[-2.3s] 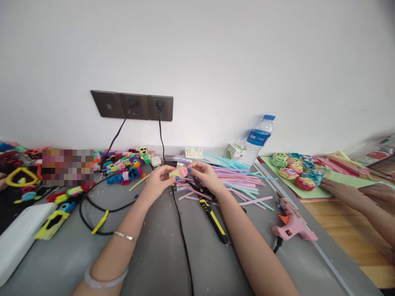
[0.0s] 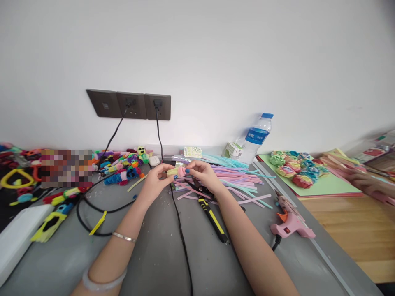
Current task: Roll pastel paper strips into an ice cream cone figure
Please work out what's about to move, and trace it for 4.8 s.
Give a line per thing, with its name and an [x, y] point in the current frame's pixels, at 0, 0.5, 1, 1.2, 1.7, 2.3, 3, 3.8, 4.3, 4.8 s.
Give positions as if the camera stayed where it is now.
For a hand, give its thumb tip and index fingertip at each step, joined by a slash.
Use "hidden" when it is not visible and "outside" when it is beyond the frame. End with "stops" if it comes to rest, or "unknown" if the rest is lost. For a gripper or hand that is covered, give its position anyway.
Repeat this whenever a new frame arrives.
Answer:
pink and yellow ice cream cone figure: [176, 172] [176, 172] [176, 169] [176, 169] [176, 169] [176, 171] [176, 170] [177, 170] [174, 165] [159, 161]
left hand: [177, 176]/[175, 170] [177, 176]/[176, 170] [175, 174]/[175, 168] [175, 173]/[174, 167] [176, 173]/[175, 167] [176, 173]/[176, 168] [177, 173]/[176, 167] [178, 174]/[177, 167] [176, 170]/[171, 167] [166, 166]/[162, 160]
right hand: [186, 169]/[188, 172] [186, 169]/[188, 172] [189, 165]/[188, 165] [188, 168]/[187, 165] [185, 170]/[185, 168] [186, 171]/[187, 170] [187, 170]/[188, 169] [188, 170]/[190, 169] [197, 158]/[190, 160] [205, 154]/[198, 161]

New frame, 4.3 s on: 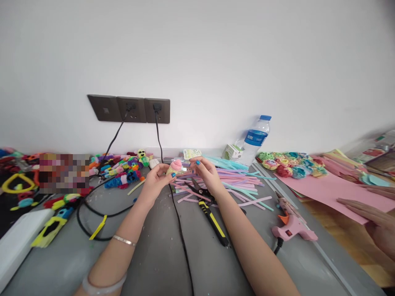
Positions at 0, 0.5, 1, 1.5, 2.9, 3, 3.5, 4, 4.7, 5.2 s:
pink and yellow ice cream cone figure: [174, 168] [159, 164] [168, 218] [162, 213] stops
pink strip: hidden hidden hidden hidden [185, 184] [186, 185] [184, 178] [181, 176] [188, 187] [179, 178]
left hand: [176, 173]/[171, 170] [166, 169]/[162, 163] [164, 227]/[165, 221] [162, 217]/[161, 210] [172, 176]/[174, 177] [171, 175]/[173, 177] [172, 173]/[173, 176] [174, 180]/[175, 182] [177, 172]/[176, 173] [174, 181]/[174, 186]
right hand: [196, 161]/[190, 162] [205, 156]/[197, 163] [199, 159]/[195, 168] [197, 159]/[193, 169] [181, 180]/[178, 178] [181, 180]/[178, 179] [184, 176]/[185, 181] [184, 175]/[185, 178] [182, 179]/[183, 183] [184, 180]/[183, 184]

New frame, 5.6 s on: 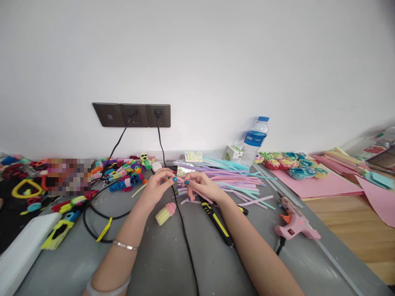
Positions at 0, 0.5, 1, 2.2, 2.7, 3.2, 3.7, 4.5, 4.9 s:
pink strip: [186, 184] [182, 177] [183, 188] [180, 180] [181, 179] [181, 177] [181, 179] [182, 176] [188, 180]
left hand: [177, 178]/[176, 180] [172, 173]/[173, 177] [179, 195]/[178, 198] [177, 182]/[176, 187] [178, 182]/[174, 187] [177, 176]/[176, 178] [176, 183]/[175, 186] [175, 173]/[173, 175] [173, 173]/[172, 173]

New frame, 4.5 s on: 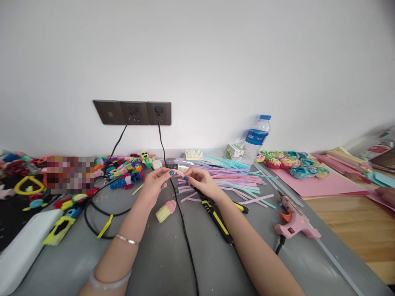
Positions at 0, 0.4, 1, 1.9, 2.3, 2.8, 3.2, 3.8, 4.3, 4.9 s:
pink strip: [182, 174] [188, 179] [190, 170] [193, 168] [193, 170] [189, 171] [194, 168] stops
left hand: [175, 171]/[173, 173] [173, 171]/[172, 171] [180, 179]/[180, 177] [176, 172]/[175, 173] [178, 175]/[177, 176] [183, 186]/[185, 189] [179, 173]/[177, 174] [186, 189]/[185, 190] [178, 174]/[178, 173] [185, 182]/[184, 185]
right hand: [184, 177]/[183, 180] [186, 174]/[187, 178] [190, 170]/[191, 174] [191, 169]/[192, 172] [191, 170]/[191, 174] [188, 173]/[189, 175] [192, 169]/[191, 172] [189, 173]/[189, 175] [194, 167]/[193, 169] [191, 170]/[189, 173]

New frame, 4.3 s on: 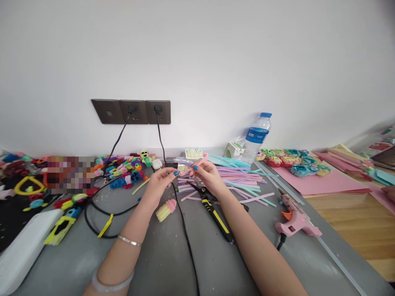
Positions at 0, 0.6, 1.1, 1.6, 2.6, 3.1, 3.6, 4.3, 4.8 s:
pink strip: [194, 166] [193, 169] [194, 163] [192, 166] [190, 167] [185, 168] [188, 169] [188, 174] [186, 170]
left hand: [178, 173]/[178, 172] [185, 181]/[184, 184] [178, 173]/[177, 173] [176, 173]/[176, 175] [173, 170]/[173, 170] [171, 167]/[169, 166] [175, 171]/[173, 172] [179, 183]/[180, 184] [175, 170]/[173, 170]
right hand: [194, 166]/[193, 168] [191, 169]/[189, 172] [196, 163]/[191, 164] [198, 160]/[195, 162] [202, 159]/[202, 163] [195, 164]/[197, 169] [196, 160]/[196, 165] [195, 164]/[194, 167] [196, 162]/[198, 167]

